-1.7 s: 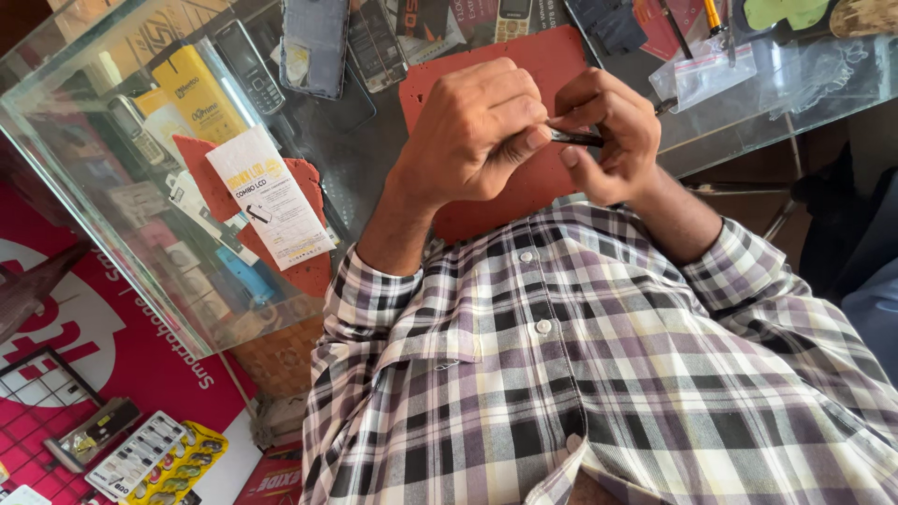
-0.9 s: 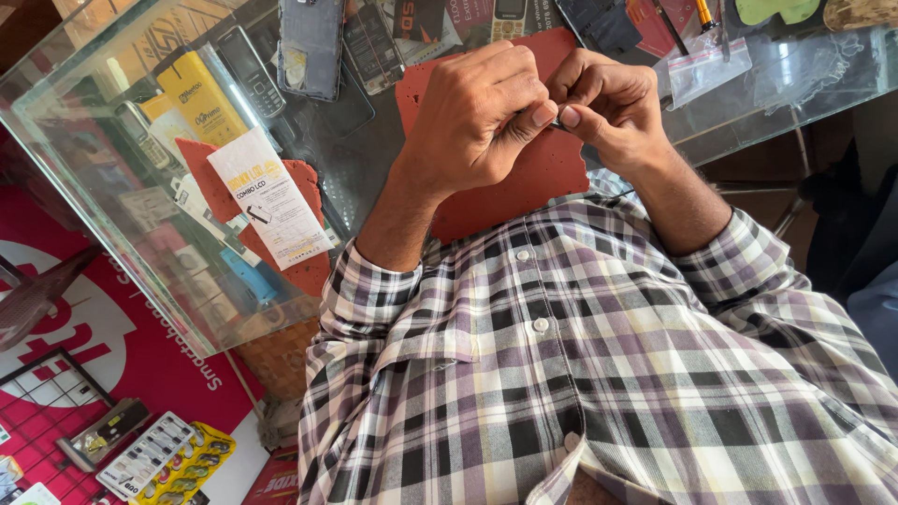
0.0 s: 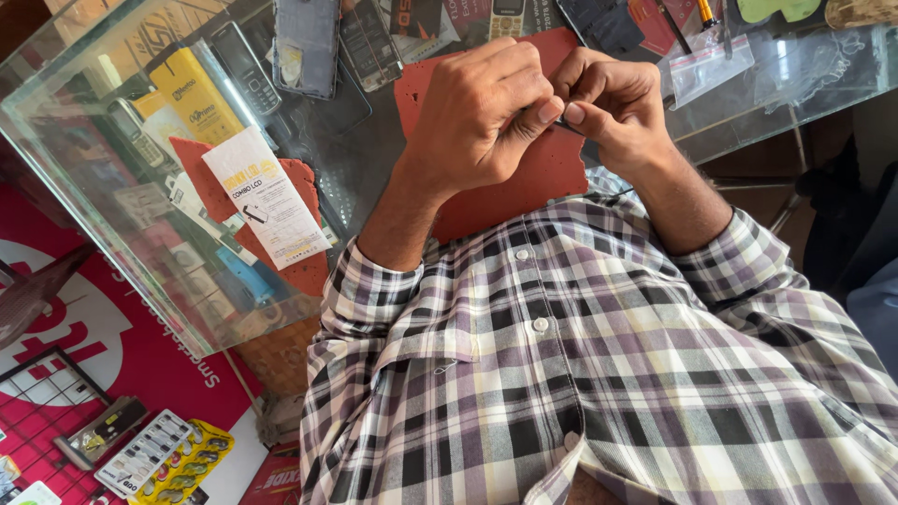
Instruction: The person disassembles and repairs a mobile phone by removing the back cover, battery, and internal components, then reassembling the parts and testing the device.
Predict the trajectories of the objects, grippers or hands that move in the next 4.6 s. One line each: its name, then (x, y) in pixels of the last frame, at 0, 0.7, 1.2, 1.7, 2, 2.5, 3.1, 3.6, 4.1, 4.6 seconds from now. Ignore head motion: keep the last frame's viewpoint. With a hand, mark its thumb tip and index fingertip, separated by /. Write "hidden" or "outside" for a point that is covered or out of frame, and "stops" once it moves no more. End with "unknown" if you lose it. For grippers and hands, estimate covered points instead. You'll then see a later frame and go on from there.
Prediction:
smartphone with open back and exposed battery: (561, 123) (563, 119) (559, 117) (536, 81) (540, 69) (535, 76) (537, 82) (538, 81) (530, 94) (525, 98)
left hand: (569, 107)/(532, 110) (569, 102)/(536, 107) (568, 90)/(533, 96) outside/(487, 27) outside (479, 53)/outside (477, 55)/outside (476, 55)/outside (531, 92)/(506, 27) (529, 109)/(495, 67)
right hand: (568, 110)/(582, 123) (571, 109)/(585, 121) (579, 98)/(579, 109) (574, 89)/(554, 90) (603, 115)/(546, 66) (555, 162)/(543, 64) (556, 168)/(545, 71) (558, 168)/(547, 70) (554, 141)/(555, 90) (567, 123)/(565, 114)

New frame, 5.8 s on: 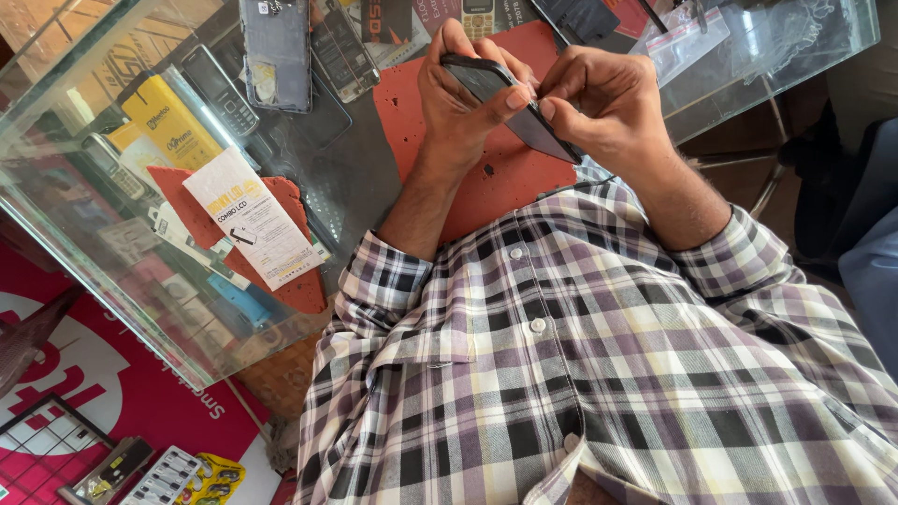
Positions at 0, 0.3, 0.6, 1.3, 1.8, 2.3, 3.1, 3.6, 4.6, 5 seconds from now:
smartphone with open back and exposed battery: (511, 109) (510, 110) (510, 110) (513, 112) (506, 74) (524, 100) (528, 101) (526, 100) (512, 97) (524, 106)
phone motherboard with copper shields: hidden hidden hidden hidden (485, 38) (525, 54) (529, 51) (526, 46) (508, 43) (528, 61)
left hand: (526, 93)/(471, 65) (522, 93)/(470, 64) (523, 93)/(471, 66) (523, 93)/(472, 66) (529, 85)/(525, 0) (534, 120)/(540, 47) (534, 117)/(538, 33) (532, 110)/(533, 28) (524, 106)/(544, 29) (531, 124)/(539, 42)
right hand: (542, 101)/(559, 113) (543, 103)/(553, 112) (544, 103)/(558, 111) (545, 103)/(553, 113) (530, 139)/(537, 103) (555, 77)/(579, 42) (554, 79)/(558, 39) (535, 83)/(561, 40) (561, 71)/(570, 51) (563, 43)/(571, 18)

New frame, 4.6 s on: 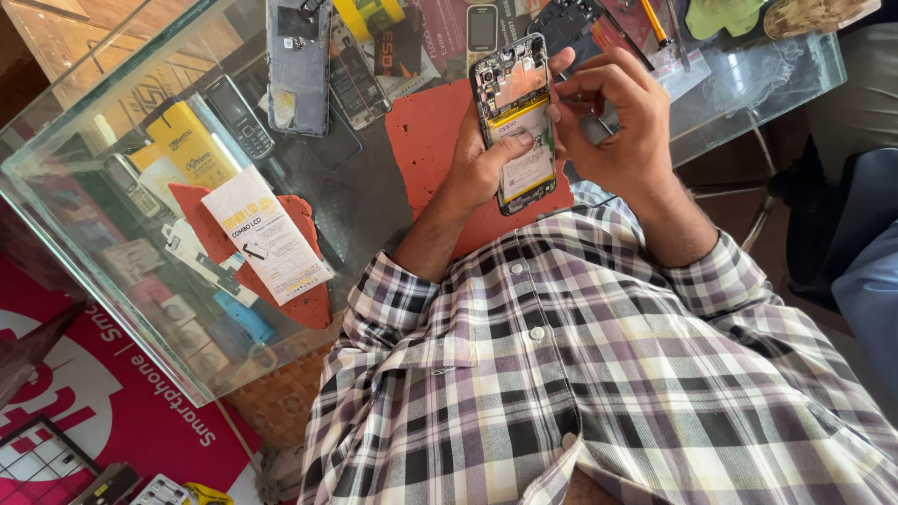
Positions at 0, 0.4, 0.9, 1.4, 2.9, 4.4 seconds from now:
smartphone with open back and exposed battery: (515, 125) (525, 134) (521, 131) (503, 125) (492, 126) (501, 131)
phone motherboard with copper shields: (512, 77) (529, 94) (538, 96) (572, 123) (549, 70) (559, 82)
left hand: (526, 133)/(544, 67) (531, 150)/(540, 78) (528, 144)/(532, 72) (526, 137)/(526, 82) (530, 111)/(520, 89) (540, 125)/(514, 77)
right hand: (559, 103)/(568, 85) (562, 78)/(569, 58) (575, 81)/(586, 65) (551, 126)/(571, 110) (581, 116)/(575, 106) (593, 100)/(580, 98)

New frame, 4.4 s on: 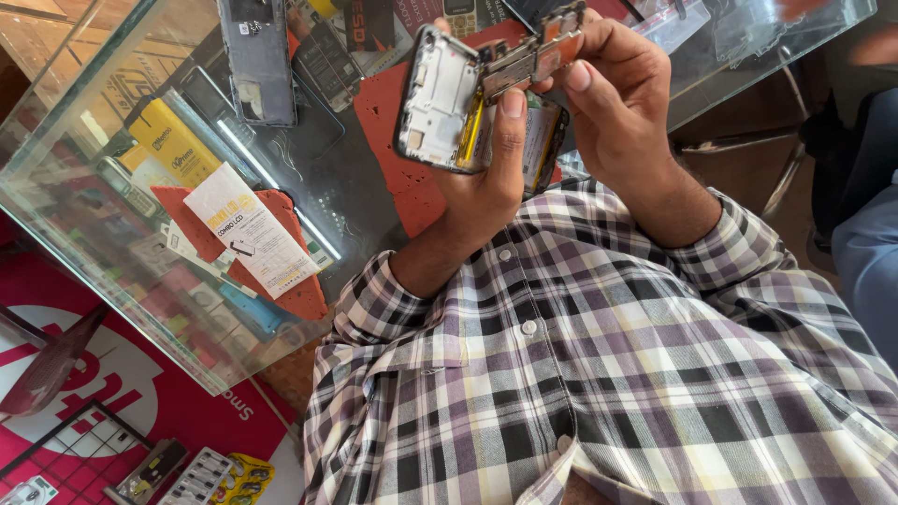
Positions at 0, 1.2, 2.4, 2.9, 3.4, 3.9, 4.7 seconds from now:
smartphone with open back and exposed battery: (474, 115) (492, 119) (475, 99) (475, 103) (460, 112) (454, 109) (371, 123)
phone motherboard with copper shields: (533, 53) (492, 68) (495, 70) (491, 70) outside hidden hidden
black plastic phone midframe: (518, 18) (518, 18) (518, 18) (518, 18) (518, 18) (518, 18) outside
left hand: (517, 105)/(483, 52) (472, 77)/(464, 75) (507, 87)/(492, 69) (500, 79)/(483, 65) (398, 79)/(471, 52) (392, 77)/(449, 54) (344, 115)/(309, 47)
right hand: (572, 72)/(559, 70) (538, 77)/(543, 49) (540, 61)/(551, 46) (548, 73)/(557, 41) (728, 13)/outside outside (588, 30)/(594, 27)

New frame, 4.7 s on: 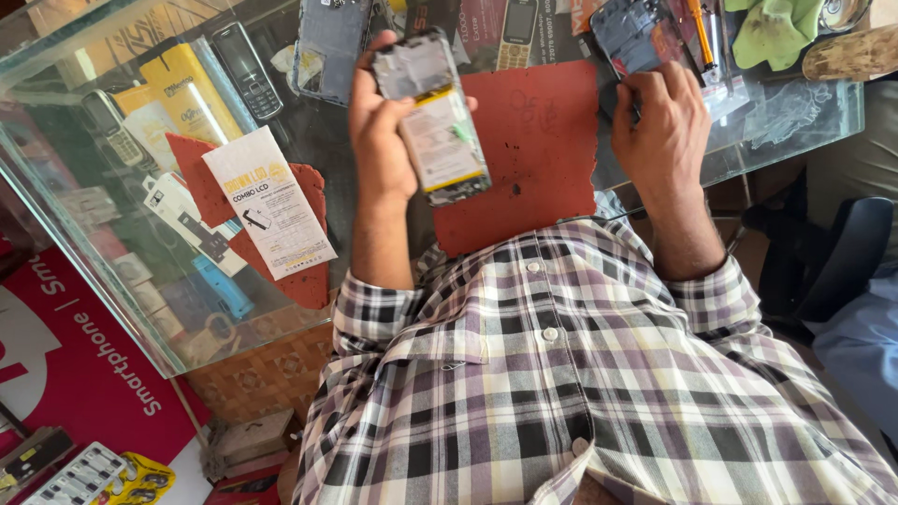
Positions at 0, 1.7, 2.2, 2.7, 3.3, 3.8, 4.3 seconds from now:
smartphone with open back and exposed battery: (432, 118) (490, 195) stops
black plastic phone midframe: (643, 56) (641, 67) (641, 67) (641, 67) (622, 51) (519, 104) (514, 137)
green toothbrush: hidden hidden hidden hidden (672, 139) (580, 185) (613, 119)
left hand: (406, 105)/(392, 35) (506, 119)/(503, 103) (505, 115)/(504, 93) (499, 113)/(501, 94) (483, 102)/(485, 76) (515, 86)/(493, 25) (511, 111)/(510, 72)

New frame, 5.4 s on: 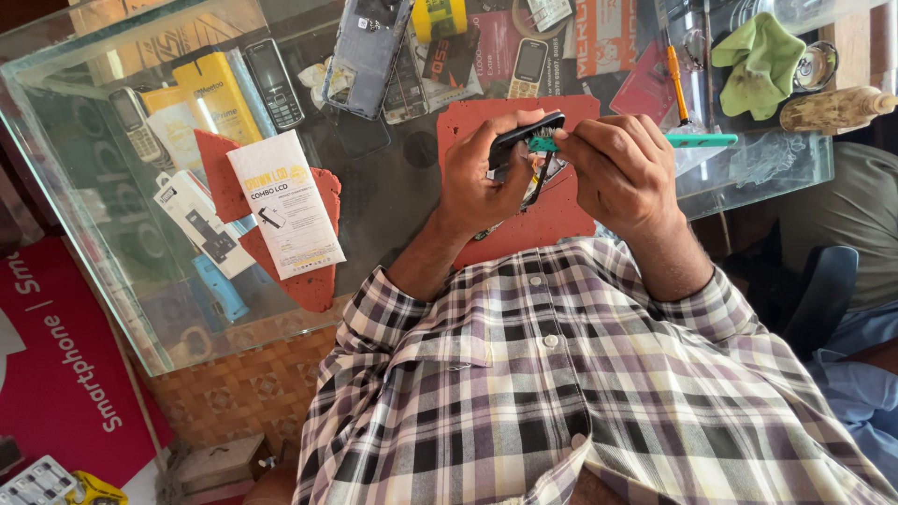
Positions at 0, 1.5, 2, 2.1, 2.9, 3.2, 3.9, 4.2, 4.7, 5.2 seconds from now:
black plastic phone midframe: (525, 154) (523, 168) (523, 168) (517, 173) (515, 165) (507, 156) (509, 163) stops
green toothbrush: (631, 142) (634, 138) (675, 126) (728, 106) (606, 155) (606, 151) (609, 151) (618, 118) (614, 124) (631, 122)
left hand: (526, 142)/(532, 114) (524, 145)/(534, 118) (525, 138)/(534, 108) (513, 145)/(517, 102) (521, 144)/(520, 115) (519, 142)/(520, 116) (513, 136)/(516, 110) (515, 151)/(523, 126) (521, 164)/(533, 136) (524, 172)/(539, 151)
right hand: (567, 147)/(561, 136) (580, 145)/(570, 137) (638, 117)/(644, 113) (703, 108)/(732, 96) (568, 143)/(575, 151) (562, 140)/(568, 151) (560, 163)/(562, 169) (568, 170)/(553, 168) (557, 170)/(546, 170) (563, 165)/(553, 163)

